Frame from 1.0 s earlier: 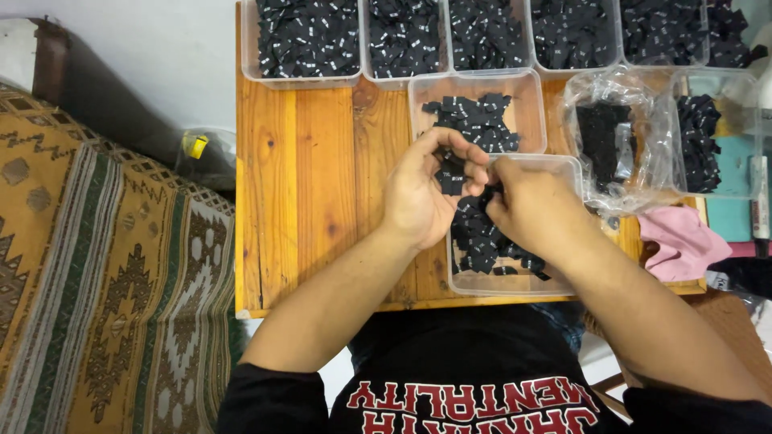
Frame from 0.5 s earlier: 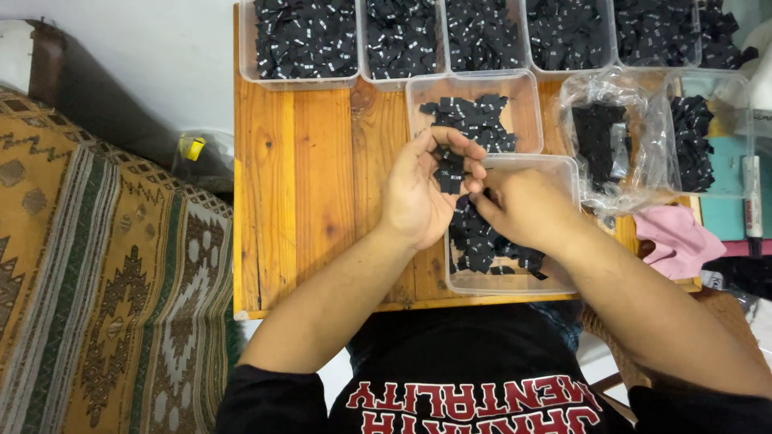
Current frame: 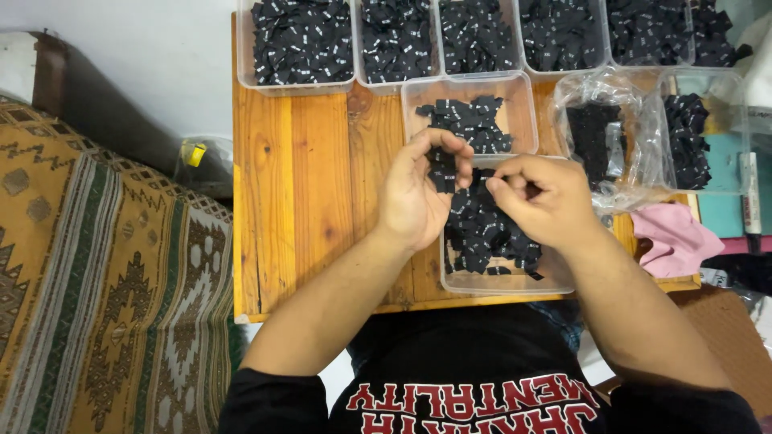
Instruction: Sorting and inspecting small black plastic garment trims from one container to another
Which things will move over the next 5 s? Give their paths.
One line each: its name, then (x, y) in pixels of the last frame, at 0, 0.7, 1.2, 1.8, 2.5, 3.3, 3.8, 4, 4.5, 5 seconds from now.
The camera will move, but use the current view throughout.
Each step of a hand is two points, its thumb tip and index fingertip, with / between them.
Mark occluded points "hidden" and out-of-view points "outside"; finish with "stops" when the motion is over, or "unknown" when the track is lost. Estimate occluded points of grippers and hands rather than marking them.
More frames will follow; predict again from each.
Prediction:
bunch of small black garment labels: (442, 170) (454, 173) (447, 168) (448, 170) (447, 169) (455, 178) (448, 177) stops
small black garment label: hidden hidden hidden hidden (484, 179) (480, 157) hidden hidden hidden hidden
left hand: (426, 138)/(457, 145) (443, 146)/(482, 140) (433, 145)/(471, 130) (434, 146)/(472, 131) (436, 144)/(471, 133) (463, 157)/(478, 138) (454, 158)/(477, 139) stops
right hand: (490, 182)/(494, 180) (511, 161)/(513, 156) (479, 199)/(479, 192) (475, 187)/(474, 183) (488, 178)/(495, 177) (505, 181)/(479, 150) (513, 179)/(503, 181) (474, 214)/(473, 210) (463, 236)/(458, 232) (472, 247)/(469, 243)

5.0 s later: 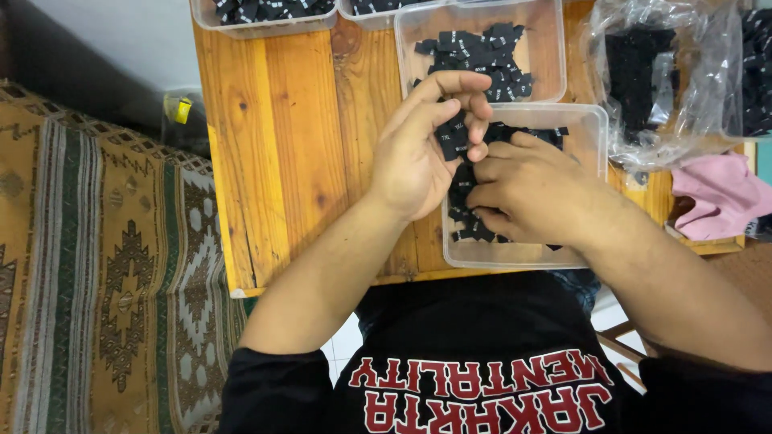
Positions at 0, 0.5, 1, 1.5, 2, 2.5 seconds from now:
right hand: (481, 214)/(479, 209) (470, 216)/(472, 211) (479, 204)/(472, 201) (467, 219)/(478, 208) (471, 194)/(462, 193) (492, 178)/(496, 172)

